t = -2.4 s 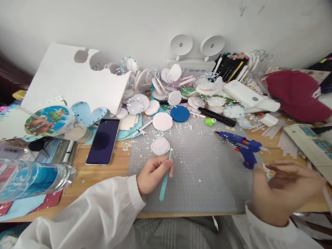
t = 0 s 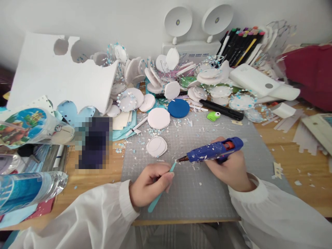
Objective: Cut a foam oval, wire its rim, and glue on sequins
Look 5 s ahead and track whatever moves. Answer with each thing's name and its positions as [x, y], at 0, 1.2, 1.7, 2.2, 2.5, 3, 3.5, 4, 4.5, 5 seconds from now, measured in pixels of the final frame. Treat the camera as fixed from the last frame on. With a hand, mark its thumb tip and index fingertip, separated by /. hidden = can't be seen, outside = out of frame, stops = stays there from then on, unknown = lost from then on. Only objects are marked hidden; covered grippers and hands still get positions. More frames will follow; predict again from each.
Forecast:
teal tweezers: [162, 188] [164, 199] [169, 194] [173, 170] [221, 170] [224, 166] [221, 164] [222, 165] [226, 166] [216, 153]
blue hot glue gun: [214, 150] hidden [263, 147] stops
tiny white sequin: [176, 161] [173, 167] [166, 161] hidden hidden hidden hidden hidden hidden [181, 151]
left hand: [175, 172]/[164, 194] [178, 181]/[173, 204] [172, 174]/[163, 196] [169, 170]/[169, 190] [104, 142]/[89, 130] [107, 136]/[79, 129] [107, 136]/[78, 131] [107, 136]/[80, 131] [109, 137]/[85, 134] [160, 160]/[161, 135]

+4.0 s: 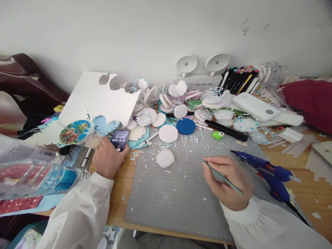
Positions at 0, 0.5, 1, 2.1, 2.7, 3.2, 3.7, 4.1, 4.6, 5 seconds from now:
teal tweezers: [221, 175] [224, 176] [216, 165] [207, 174] [208, 174] [207, 169] [204, 169] [205, 170] [202, 165] [197, 164]
white foam oval with wire rim: [165, 158] [165, 158] [167, 158] [171, 171] [171, 169] [170, 166] [170, 165] [170, 168] [169, 165] [170, 156]
tiny white sequin: hidden hidden [187, 161] [180, 176] [180, 174] [180, 171] hidden hidden hidden hidden
left hand: [127, 144]/[108, 138] [129, 145]/[111, 141] [169, 169]/[170, 147] [175, 193]/[169, 156] [176, 192]/[169, 156] [176, 187]/[167, 156] [177, 185]/[168, 162] [173, 182]/[165, 177] [178, 183]/[164, 167] [176, 177]/[165, 140]
right hand: [205, 166]/[206, 166] [207, 166]/[209, 168] [205, 163]/[210, 166] [195, 174]/[199, 177] [195, 173]/[199, 176] [197, 169]/[202, 171] [194, 169]/[199, 171] [193, 170]/[198, 171] [195, 165]/[199, 167] [195, 163]/[198, 164]

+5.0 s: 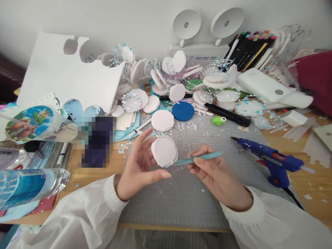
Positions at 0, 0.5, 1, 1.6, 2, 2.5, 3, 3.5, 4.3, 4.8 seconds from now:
teal tweezers: [198, 159] [195, 162] [197, 169] [202, 161] [199, 159] [198, 155] [197, 156] [197, 155] [196, 156] [189, 161]
white foam oval with wire rim: [164, 151] [171, 150] [170, 149] [174, 154] [177, 160] [179, 155] [177, 154] [177, 155] [177, 157] [172, 170]
left hand: [172, 179]/[157, 132] [168, 165]/[172, 151] [167, 161]/[168, 155] [169, 165]/[167, 144] [166, 163]/[171, 146] [139, 144]/[139, 131] [113, 136]/[90, 125] [112, 135]/[88, 123] [121, 142]/[101, 126] [174, 178]/[177, 151]
right hand: [195, 158]/[199, 159] [192, 165]/[198, 166] [189, 171]/[195, 171] [196, 158]/[198, 162] [195, 157]/[200, 161] [194, 152]/[199, 156] [193, 153]/[198, 156] [193, 153]/[198, 157] [192, 153]/[197, 157] [185, 161]/[188, 162]

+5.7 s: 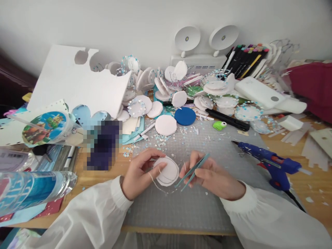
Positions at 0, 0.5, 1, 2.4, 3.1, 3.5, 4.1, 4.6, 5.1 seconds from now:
teal tweezers: [193, 170] [199, 160] [208, 155] [185, 143] [214, 148] [205, 161] [201, 165] [202, 164] [211, 158]
white foam oval with wire rim: [167, 171] [174, 171] [145, 137] [145, 139] [166, 149] stops
tiny light blue sequin: hidden hidden hidden hidden [185, 147] [177, 165] [171, 167] [173, 168] [182, 158]
left hand: [164, 165]/[165, 157] [169, 188]/[172, 158] [140, 143]/[138, 135] [139, 142]/[140, 139] [165, 162]/[159, 138] [174, 172]/[176, 161] [171, 166]/[170, 171] [173, 167]/[172, 171] [183, 186]/[183, 189]
right hand: [195, 170]/[195, 169] [202, 158]/[199, 159] [197, 154]/[203, 157] [177, 143]/[180, 144] [207, 147]/[210, 150] [199, 161]/[203, 164] [195, 165]/[200, 168] [195, 165]/[200, 168] [203, 157]/[208, 161]

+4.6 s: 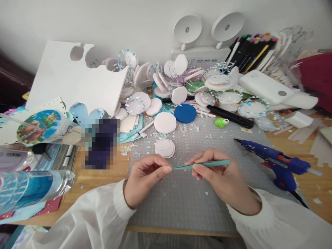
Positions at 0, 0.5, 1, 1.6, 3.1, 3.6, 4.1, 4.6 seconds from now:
teal tweezers: [201, 165] [211, 158] [178, 199] [162, 219] [163, 203] [164, 201] [163, 197] [163, 197]
blue hot glue gun: [276, 158] [276, 158] [276, 158] [276, 158] [276, 158] [307, 144] [220, 157] [219, 160]
tiny light blue sequin: [171, 168] [180, 157] [166, 171] [180, 187] [173, 169] stops
left hand: [171, 167]/[169, 171] [181, 187]/[182, 190] [178, 184]/[163, 208] [183, 204]/[165, 223] [176, 181]/[168, 204] [178, 181]/[168, 202] [176, 177]/[165, 200] [178, 179]/[165, 200]
right hand: [194, 165]/[199, 168] [202, 157]/[207, 161] [187, 211]/[172, 218] [191, 194]/[185, 191] [275, 180]/[287, 170] [260, 151]/[279, 168] [210, 164]/[212, 163] [207, 164]/[213, 167]

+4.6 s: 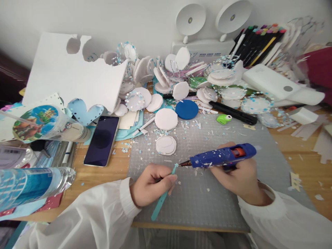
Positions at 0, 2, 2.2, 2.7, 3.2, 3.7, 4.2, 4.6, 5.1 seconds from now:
teal tweezers: [164, 194] [170, 203] [173, 201] [205, 172] [202, 151] [198, 150] [202, 144] [198, 148] [198, 151]
blue hot glue gun: [222, 157] [277, 155] stops
tiny light blue sequin: [176, 165] [172, 166] [169, 162] [174, 161] [178, 159] [178, 154] [179, 150] [179, 156] [179, 155]
left hand: [181, 176]/[166, 197] [179, 177]/[180, 199] [176, 172]/[175, 194] [166, 167]/[167, 182] [165, 159]/[166, 156] [166, 165]/[170, 157] [164, 160]/[169, 156] [168, 164]/[171, 160] [167, 166]/[172, 161]

